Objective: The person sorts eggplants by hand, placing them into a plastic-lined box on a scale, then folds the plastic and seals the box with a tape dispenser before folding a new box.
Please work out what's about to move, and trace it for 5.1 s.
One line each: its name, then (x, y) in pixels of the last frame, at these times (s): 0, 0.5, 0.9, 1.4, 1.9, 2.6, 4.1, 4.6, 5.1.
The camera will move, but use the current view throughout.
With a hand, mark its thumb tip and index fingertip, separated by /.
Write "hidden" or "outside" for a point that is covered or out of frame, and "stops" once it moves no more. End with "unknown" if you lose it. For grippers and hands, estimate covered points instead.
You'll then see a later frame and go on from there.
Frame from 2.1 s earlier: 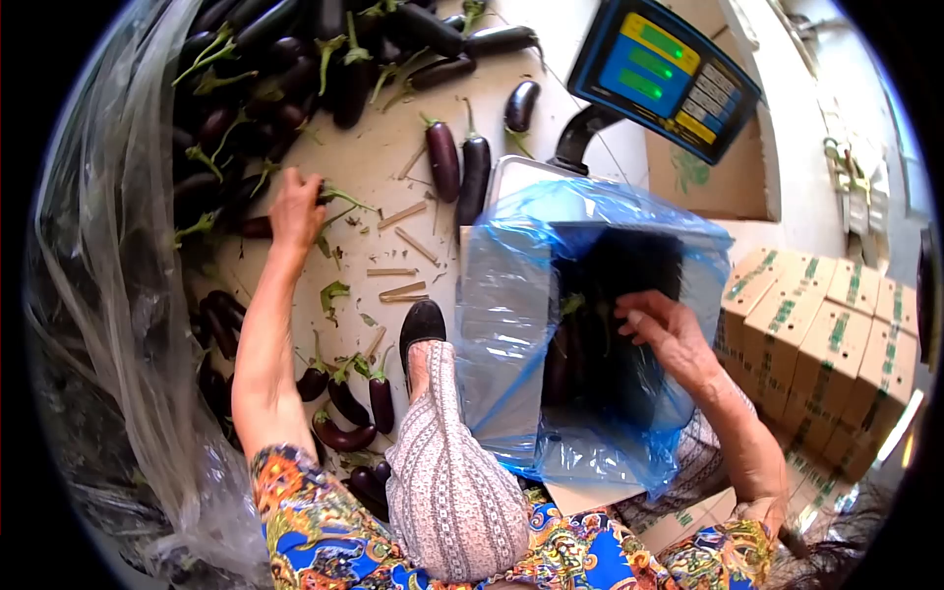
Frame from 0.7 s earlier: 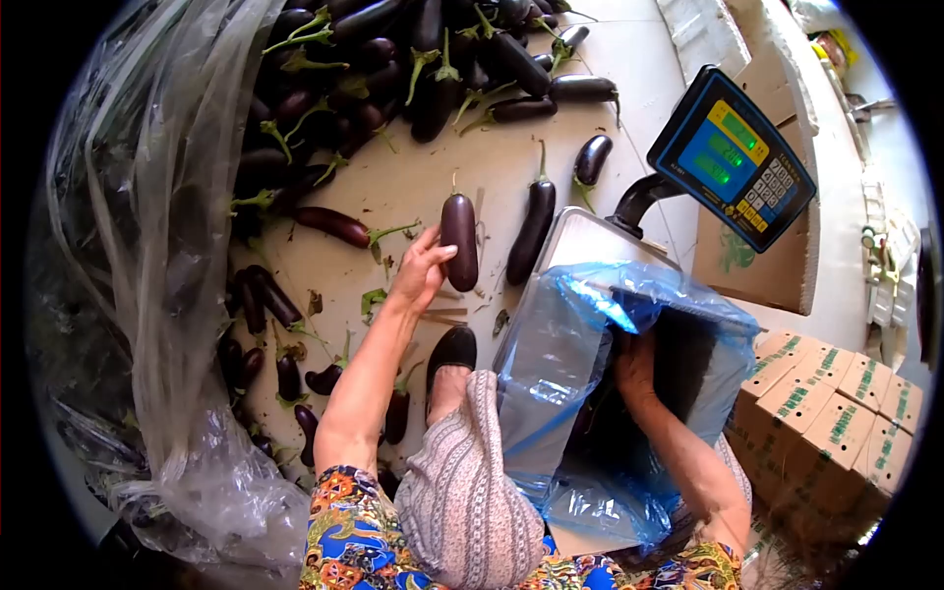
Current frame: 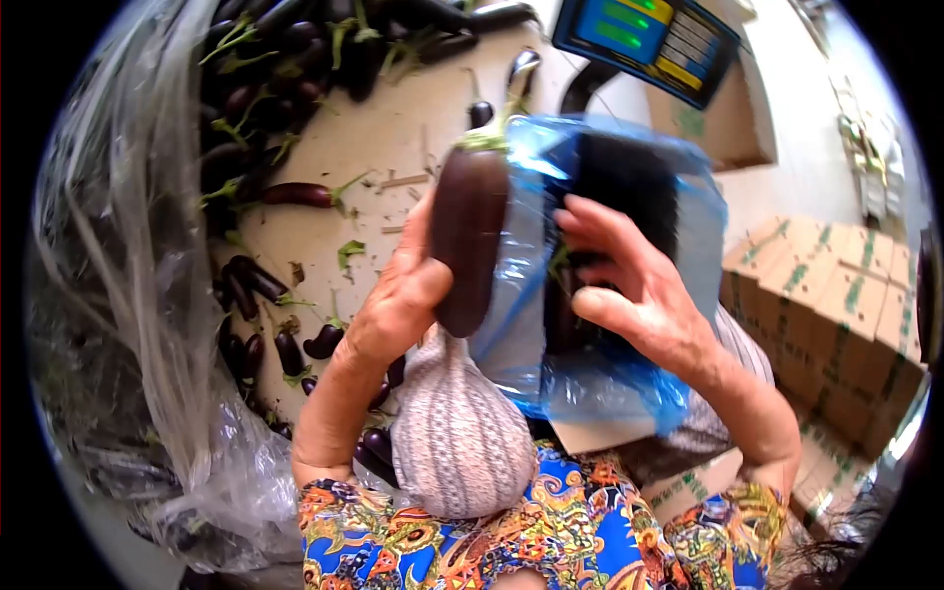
plump reddish-purple eggplant: (469, 236) (603, 313) (586, 280) (610, 232) (573, 245) stops
dark tapered eggplant: (362, 361) (362, 361) (362, 361) (362, 354) (389, 275) (630, 315) hidden hidden hidden
short bent purple eggplant: (323, 342) (323, 342) (323, 342) (323, 342) hidden hidden (317, 330) (362, 295) (627, 260)
left hand: (443, 266)/(457, 175) (379, 274)/(386, 251) (342, 358)/(331, 353) (370, 358)/(353, 349) (379, 274)/(364, 219) (395, 288)/(399, 256) (332, 351)/(308, 334) (336, 332)/(337, 279) (578, 327)/(638, 275)
right hand: (572, 288)/(574, 221) (593, 297)/(618, 273) (572, 296)/(595, 267) (628, 251)/(619, 228) (608, 255)/(601, 214) (616, 284)/(608, 268) (607, 321)/(593, 289) (638, 278)/(626, 261) (646, 286)/(614, 245)

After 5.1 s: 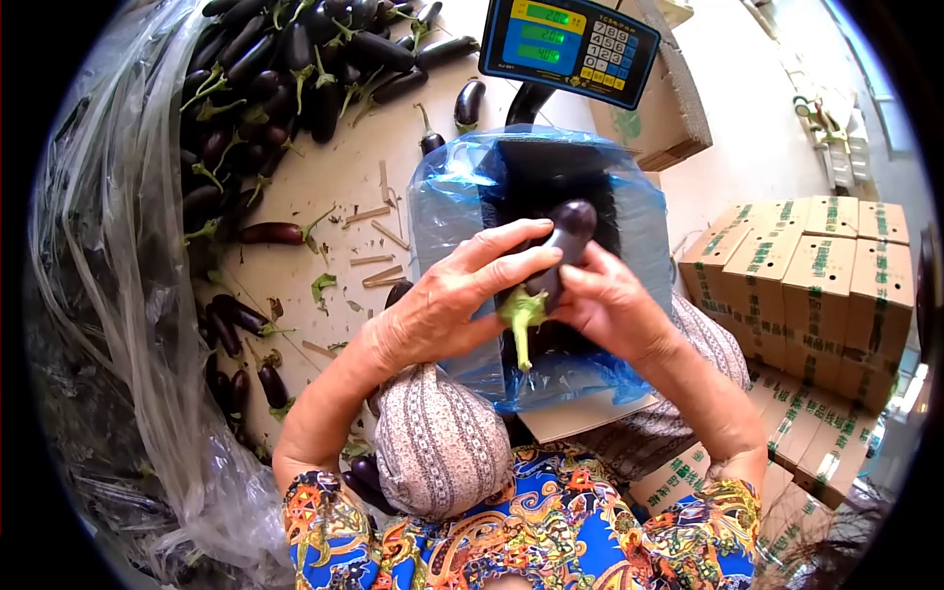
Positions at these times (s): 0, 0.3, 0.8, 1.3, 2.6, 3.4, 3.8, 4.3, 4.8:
short bent purple eggplant: (558, 251) (573, 233) hidden hidden hidden hidden hidden hidden hidden
straight purple eggplant: (370, 382) (370, 382) (369, 378) (418, 266) (556, 317) hidden hidden hidden hidden
C-shaped reddish-purple eggplant: (343, 413) (343, 413) (343, 413) hidden (342, 352) (297, 329) (443, 247) (526, 275) (554, 332)
left hand: (515, 315)/(555, 255) (353, 286)/(352, 260) (382, 386)/(358, 373) (424, 291)/(399, 221) (327, 367)/(310, 365) (297, 367)/(227, 383) (335, 307)/(330, 236) (470, 337)/(463, 245) (483, 309)/(521, 262)
right hand: (569, 266)/(543, 238) (576, 245)/(590, 198) (554, 239)/(552, 189) (457, 317)/(446, 206) (554, 329)/(555, 301) (523, 341)/(512, 315) (503, 311)/(488, 230) (595, 321)/(580, 248) (632, 297)/(600, 274)

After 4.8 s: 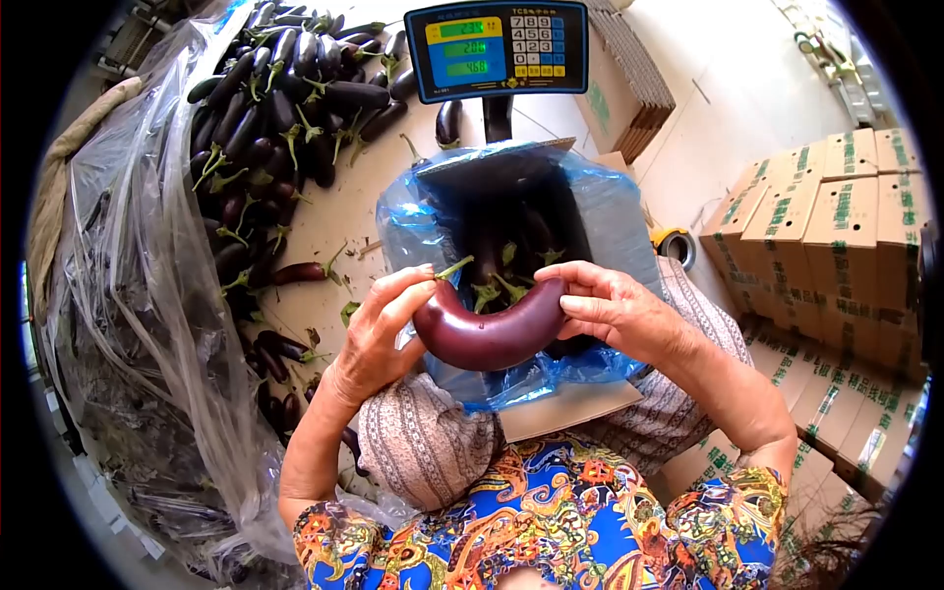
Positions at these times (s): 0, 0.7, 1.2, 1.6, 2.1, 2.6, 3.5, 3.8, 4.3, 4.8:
C-shaped reddish-purple eggplant: (491, 339) (538, 314) (541, 265) (553, 237) (543, 228) (366, 256) (322, 215) stops
small dark eggplant: (316, 403) (316, 403) (316, 403) (316, 403) (316, 403) (316, 403) (335, 379) (332, 311) (557, 299) (550, 297)
left hand: (431, 324)/(433, 284) (469, 338)/(500, 306) (537, 318)/(519, 243) (549, 290)/(539, 221) (537, 293)/(524, 200) (369, 306)/(335, 262) (346, 381)/(347, 383) (365, 351)/(344, 309) (327, 359)/(324, 349) (374, 437)/(358, 438)
right hand: (563, 297)/(539, 276) (578, 253)/(555, 245) (602, 231)/(584, 215) (591, 244)/(579, 226) (602, 206)/(578, 209) (509, 310)/(519, 288) (484, 271)/(488, 266) (378, 325)/(375, 274) (557, 307)/(559, 259) (564, 307)/(550, 272)

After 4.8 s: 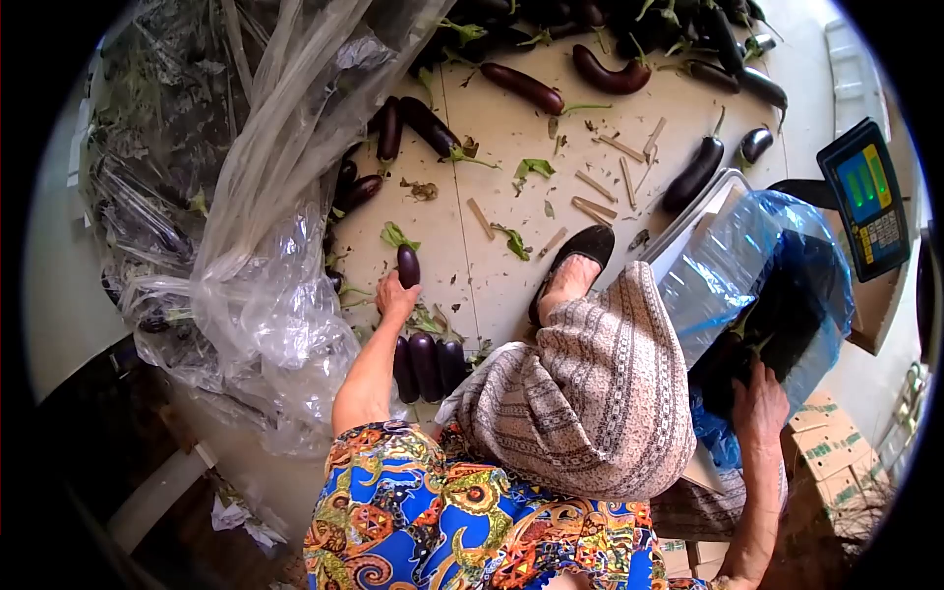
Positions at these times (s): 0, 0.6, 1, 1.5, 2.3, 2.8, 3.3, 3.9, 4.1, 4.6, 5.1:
curved dark purple eggplant: (407, 268) (482, 207) stops
dark maroon eggplant: (389, 130) (390, 129) (421, 154) (773, 383) (710, 365) stops
slim dark purple eggplant: (712, 77) (712, 77) (712, 77) (712, 77) (712, 77) (712, 93) (656, 175) stops
thick dark long-stemmed eggplant: hidden hidden hidden hidden (655, 34) (655, 34) (655, 34) (673, 110) (679, 124) stops
slightly curved dark eggplant: hidden hidden hidden hidden hidden hidden hidden (665, 33) (671, 36) (649, 102) (636, 115)
open cardboard box: (749, 339) (749, 339) (751, 345) (757, 347) (772, 334) (772, 324) (775, 320) (767, 315) (771, 316) (768, 322) (764, 327)
blue plastic liner: (745, 327) (745, 327) (745, 336) (753, 345) (763, 330) (766, 324) (767, 318) (760, 317) (763, 315) (760, 320) (757, 326)
left hand: (421, 288)/(401, 274) (405, 155)/(376, 142) (426, 162)/(434, 165) (761, 326)/(787, 338) (690, 98)/(689, 68) (679, 109)/(678, 99) (663, 62)/(649, 34) (671, 111)/(649, 84) (656, 55)/(656, 25) (629, 109)/(629, 89) outside
right hand: (740, 386)/(758, 356) (751, 374)/(762, 350) (696, 447)/(701, 417) (690, 498)/(691, 496) (764, 397)/(769, 358) (775, 370)/(776, 338) (764, 367)/(764, 336) (754, 358)/(754, 327) (756, 356)/(758, 325) (757, 363)/(758, 330) (742, 358)/(745, 331)

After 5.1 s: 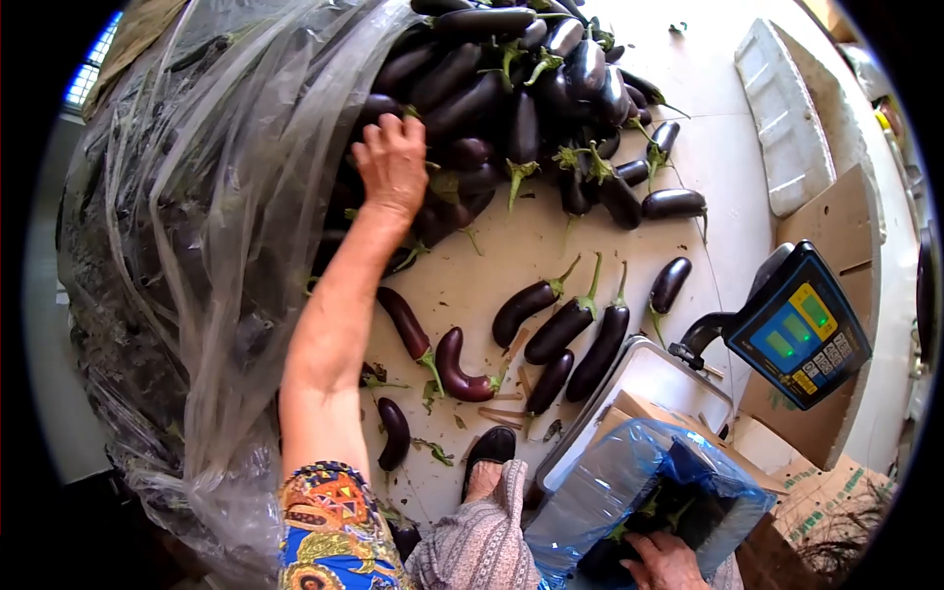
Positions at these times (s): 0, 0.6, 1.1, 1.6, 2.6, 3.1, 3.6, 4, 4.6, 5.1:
dark maroon eggplant: (607, 556) (607, 556) (607, 556) (607, 556) (607, 556) (607, 556) (607, 556) (602, 556) (647, 567) (458, 385)
large bent reddish-purple eggplant: hidden (407, 210) (420, 219) (426, 270) (684, 577) (686, 555) (671, 538) (503, 402) (495, 378) (490, 365)
open cardboard box: (664, 516) (657, 513) (656, 513) (654, 517) (671, 576) (681, 564) (664, 545) (652, 532) stops
blue plastic liner: (656, 516) (650, 513) (649, 513) (648, 516) (663, 567) (666, 559) (653, 542) (641, 528) stops
left hand: (408, 144)/(407, 121) (456, 273)/(463, 256) (407, 229)/(412, 186) (416, 269)/(410, 265) outside/(683, 543) (688, 587)/(682, 531) outside/(663, 498) (481, 422)/(493, 397) (565, 515)/(570, 428) (469, 415)/(457, 382)
right hand: (626, 560)/(630, 535) (623, 563)/(627, 535) (621, 558)/(628, 532) (618, 571)/(624, 545) outside outside outside/(679, 584) (607, 552)/(639, 529) (666, 585)/(685, 542) (660, 551)/(690, 530)

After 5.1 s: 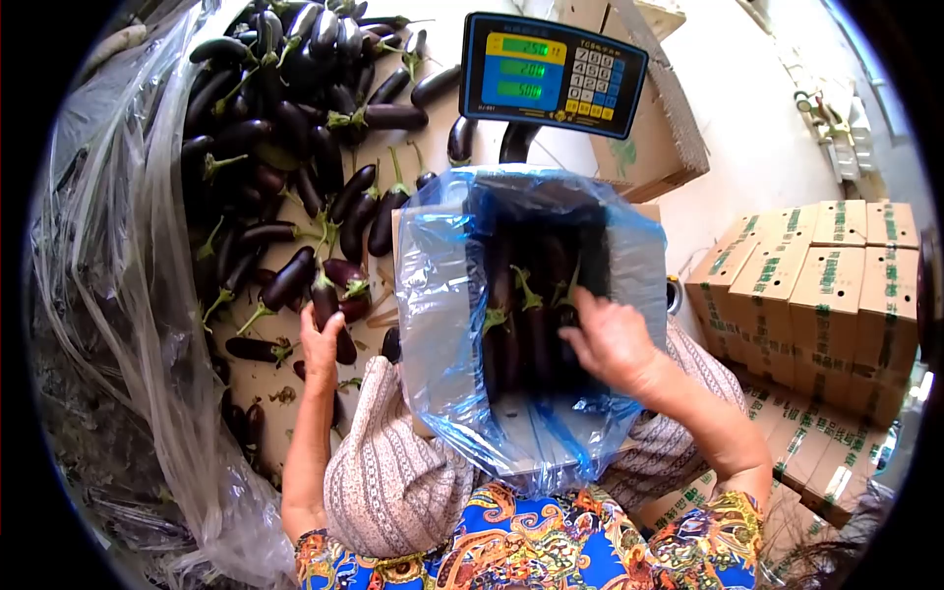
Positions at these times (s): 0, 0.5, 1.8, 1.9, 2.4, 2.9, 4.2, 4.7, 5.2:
dark maroon eggplant: (325, 301) (327, 307) (349, 354) (347, 358) hidden hidden hidden hidden hidden
blue plastic liner: (534, 322) (534, 322) (534, 322) (534, 322) (534, 322) (544, 329) (611, 347) (563, 354) (566, 374)
left hand: (338, 315)/(321, 298) (345, 313)/(320, 308) (352, 361)/(335, 357) (338, 351)/(330, 341) (552, 328)/(560, 291) (591, 344)/(573, 315) (543, 247)/(553, 194) (479, 348)/(490, 338) (445, 422)/(481, 364)
right hand: (565, 332)/(581, 296) (545, 344)/(555, 289) (573, 355)/(585, 322) (587, 361)/(606, 344) (588, 459)/(602, 426) (591, 467)/(586, 458) (653, 398)/(663, 374) (639, 326)/(637, 324) (644, 368)/(649, 346)

